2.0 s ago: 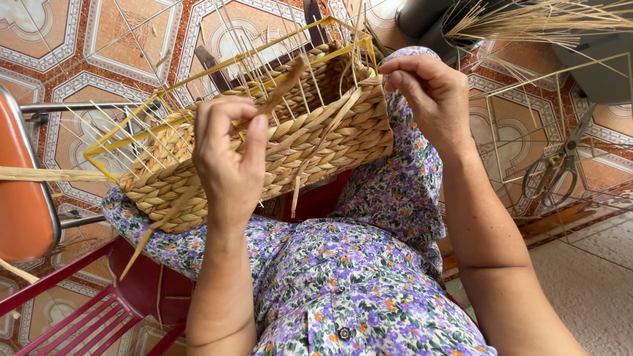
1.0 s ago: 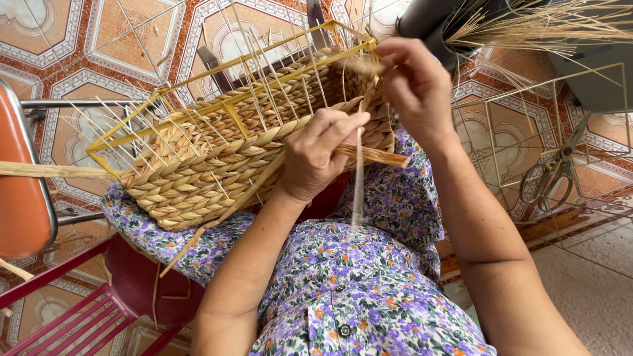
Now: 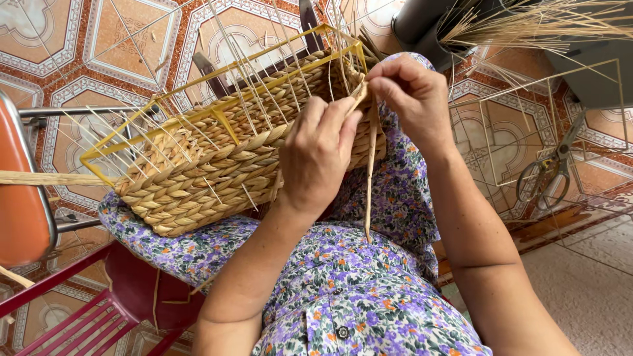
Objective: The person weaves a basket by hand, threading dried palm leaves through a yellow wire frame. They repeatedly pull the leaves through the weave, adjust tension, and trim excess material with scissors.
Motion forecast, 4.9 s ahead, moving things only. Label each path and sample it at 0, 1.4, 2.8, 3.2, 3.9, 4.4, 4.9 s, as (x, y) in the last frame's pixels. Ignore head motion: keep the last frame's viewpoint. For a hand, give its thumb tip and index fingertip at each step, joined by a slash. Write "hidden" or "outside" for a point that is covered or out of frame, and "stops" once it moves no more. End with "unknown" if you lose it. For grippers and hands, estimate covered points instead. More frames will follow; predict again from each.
woven basket with yellow wire frame: (247, 138) (258, 129) (272, 114) (279, 110) (268, 117) (264, 119) (262, 119)
long dried leaf strand with bent tail: (276, 188) hidden hidden (340, 180) (330, 153) (325, 136) (319, 117)
short dried leaf strand: (372, 163) (372, 163) hidden (383, 66) (357, 72) (369, 52) (359, 51)
left hand: (359, 115)/(348, 104) (355, 75)/(343, 87) (416, 58)/(401, 63) (429, 50)/(414, 40) (365, 49)/(347, 54) (361, 74)/(358, 53) (386, 77)/(389, 69)
right hand: (373, 79)/(371, 76) (380, 63)/(374, 42) (403, 42)/(400, 28) (406, 36)/(403, 23) (385, 64)/(384, 55) (390, 58)/(394, 50) (384, 52)/(385, 50)

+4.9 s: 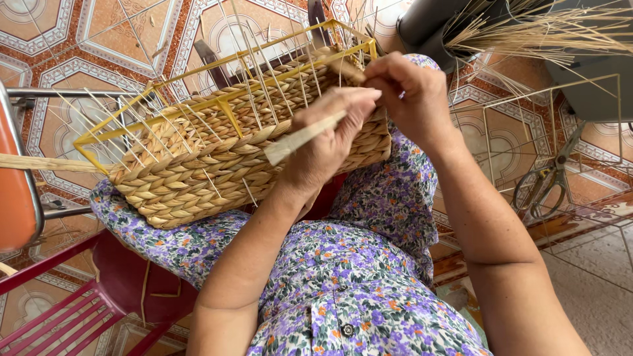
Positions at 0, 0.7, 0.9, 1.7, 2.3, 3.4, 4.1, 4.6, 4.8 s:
woven basket with yellow wire frame: (247, 133) (245, 133) (246, 133) (241, 138) (244, 138) (240, 140) stops
long dried leaf strand with bent tail: (302, 136) (259, 151) (249, 155) (229, 139) (226, 171) (181, 259) (280, 225) (303, 112) (198, 145)
short dried leaf strand: (346, 69) hidden hidden (267, 34) (341, 108) (295, 63) (319, 120) (294, 131) (289, 134)
left hand: (366, 104)/(370, 95) (328, 110)/(329, 102) (326, 98)/(323, 93) (337, 92)/(347, 92) (340, 126)/(317, 89) (316, 113)/(313, 99) (306, 134)/(294, 113) (286, 124)/(279, 116) (306, 132)/(288, 125)
right hand: (368, 75)/(369, 74) (368, 82)/(365, 73) (345, 106)/(340, 89) (350, 92)/(356, 81) (337, 96)/(336, 91) (330, 93)/(331, 87) (322, 92)/(329, 92) (307, 116)/(301, 102) (309, 104)/(312, 96)

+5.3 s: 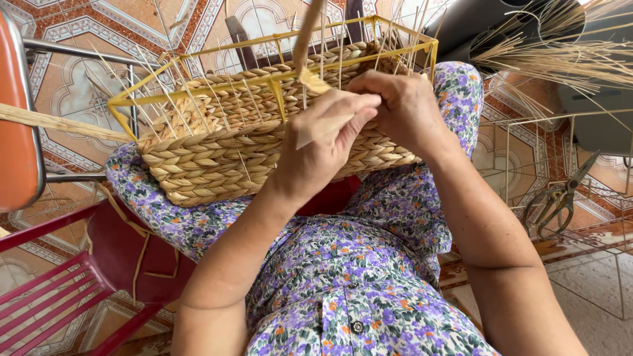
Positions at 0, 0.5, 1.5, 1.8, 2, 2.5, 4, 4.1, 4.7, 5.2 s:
woven basket with yellow wire frame: (282, 119) (282, 121) (279, 122) (279, 122) (282, 122) (298, 110) (263, 127) (263, 127) (269, 129) (270, 128)
long dried leaf strand with bent tail: (309, 40) (226, 149) (230, 210) (230, 196) (212, 215) (233, 186) (233, 186) (233, 186) (233, 186) (213, 220)
long dried leaf strand with tapered tip: hidden hidden hidden hidden hidden hidden (87, 254) (76, 276) (166, 153) (173, 154)
left hand: (372, 118)/(372, 108) (323, 121)/(330, 108) (362, 133)/(361, 116) (319, 115)/(307, 106) (301, 122)/(297, 112) (81, 211)/(67, 214) outside outside (324, 121)/(320, 116) (314, 123)/(312, 121)
right hand: (359, 97)/(354, 86) (366, 82)/(370, 77) (346, 98)/(342, 89) (344, 94)/(346, 92) (339, 88)/(343, 89) (423, 91)/(407, 102) (293, 201)/(283, 190) (345, 142)/(336, 136) (347, 128)/(352, 125) (334, 111)/(338, 110)

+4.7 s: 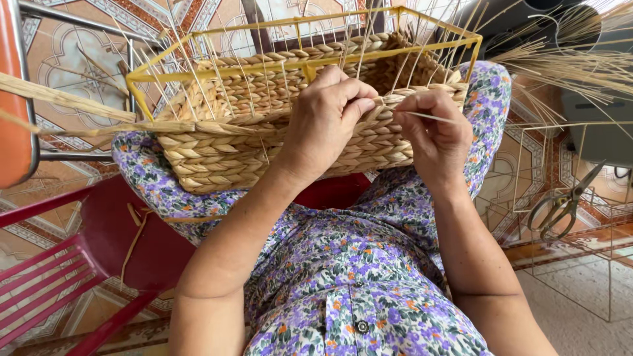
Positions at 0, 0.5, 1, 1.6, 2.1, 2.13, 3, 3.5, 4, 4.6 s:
long dried leaf strand with bent tail: (364, 127) (252, 201) (235, 173) (279, 79) (319, 140) (318, 139) (204, 73) (227, 164) (316, 126) (201, 211)
long dried leaf strand with tapered tip: (208, 128) (213, 129) (202, 127) (188, 128) (202, 140) (201, 140) (193, 90) (242, 56) (165, 125) (173, 131)
left hand: (374, 104)/(370, 99) (362, 107)/(360, 104) (344, 120)/(348, 102) (365, 79)/(364, 76) (299, 102)/(299, 96) (303, 104)/(300, 96) (334, 100)/(333, 103) (354, 124)/(354, 93) (303, 109)/(290, 99) (329, 102)/(319, 99)
right hand: (397, 113)/(404, 111) (390, 94)/(396, 93) (388, 85)/(384, 83) (373, 84)/(372, 78) (357, 94)/(356, 90) (357, 91)/(357, 88) (349, 90)/(354, 80) (343, 93)/(342, 86) (339, 89)/(340, 82) (344, 87)/(352, 81)

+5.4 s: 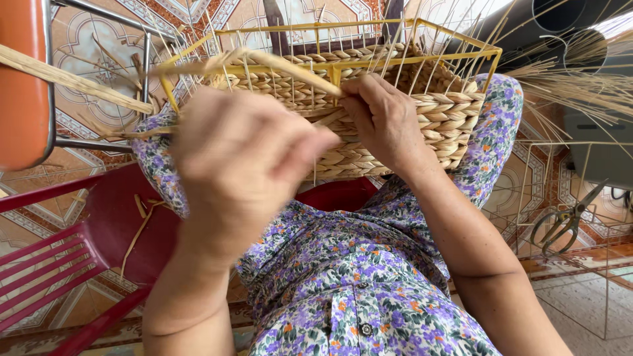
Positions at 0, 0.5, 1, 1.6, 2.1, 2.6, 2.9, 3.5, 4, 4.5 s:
woven basket with yellow wire frame: (331, 111) (330, 111) (328, 112) (329, 110) (333, 108) (349, 119) (348, 111) stops
long dried leaf strand with bent tail: (257, 57) (331, 35) (374, 47) (314, 114) (242, 120) (255, 148) (255, 148) (175, 158) (257, 71) (269, 70)
long dried leaf strand with tapered tip: (158, 132) (189, 159) (180, 148) (324, 164) (324, 164) (324, 164) (324, 164) (257, 148) (208, 136) (221, 137)
left hand: (327, 145)/(298, 141) (338, 137)/(333, 123) (320, 83)/(319, 86) (283, 93)/(288, 90) (116, 122)/(136, 120) (242, 184)/(205, 150) (272, 186)/(259, 179) (316, 127)/(311, 111) (325, 102)/(320, 91) (338, 117)/(329, 117)
right hand: (346, 96)/(348, 88) (353, 98)/(349, 84) (346, 108)/(337, 99) (486, 108)/(480, 102) (478, 95)/(485, 80) (488, 80)/(496, 67) (490, 74)/(499, 63) (328, 119)/(326, 108) (346, 102)/(345, 94) (352, 97)/(353, 99)

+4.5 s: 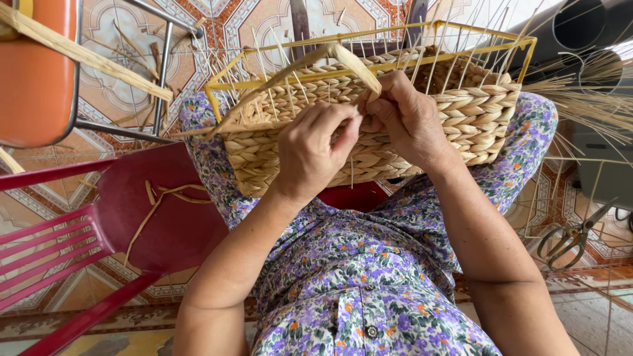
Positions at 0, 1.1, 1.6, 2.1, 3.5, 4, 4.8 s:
long dried leaf strand with bent tail: (297, 64) (190, 160) (211, 184) (208, 168) (282, 44) (384, 186) (165, 152)
long dried leaf strand with tapered tip: (242, 128) hidden (328, 83) (307, 98) (197, 150) (209, 132) (198, 186)
left hand: (358, 117)/(350, 116) (304, 121)/(307, 110) (332, 100)/(326, 108) (336, 134)/(335, 119) (320, 114)/(312, 105) (323, 126)/(319, 123) (290, 146)/(280, 127)
right hand: (373, 99)/(374, 100) (344, 116)/(339, 108) (351, 104)/(354, 94) (337, 99)/(339, 105) (333, 103)/(339, 100) (327, 103)/(325, 105) (333, 91)/(336, 82)

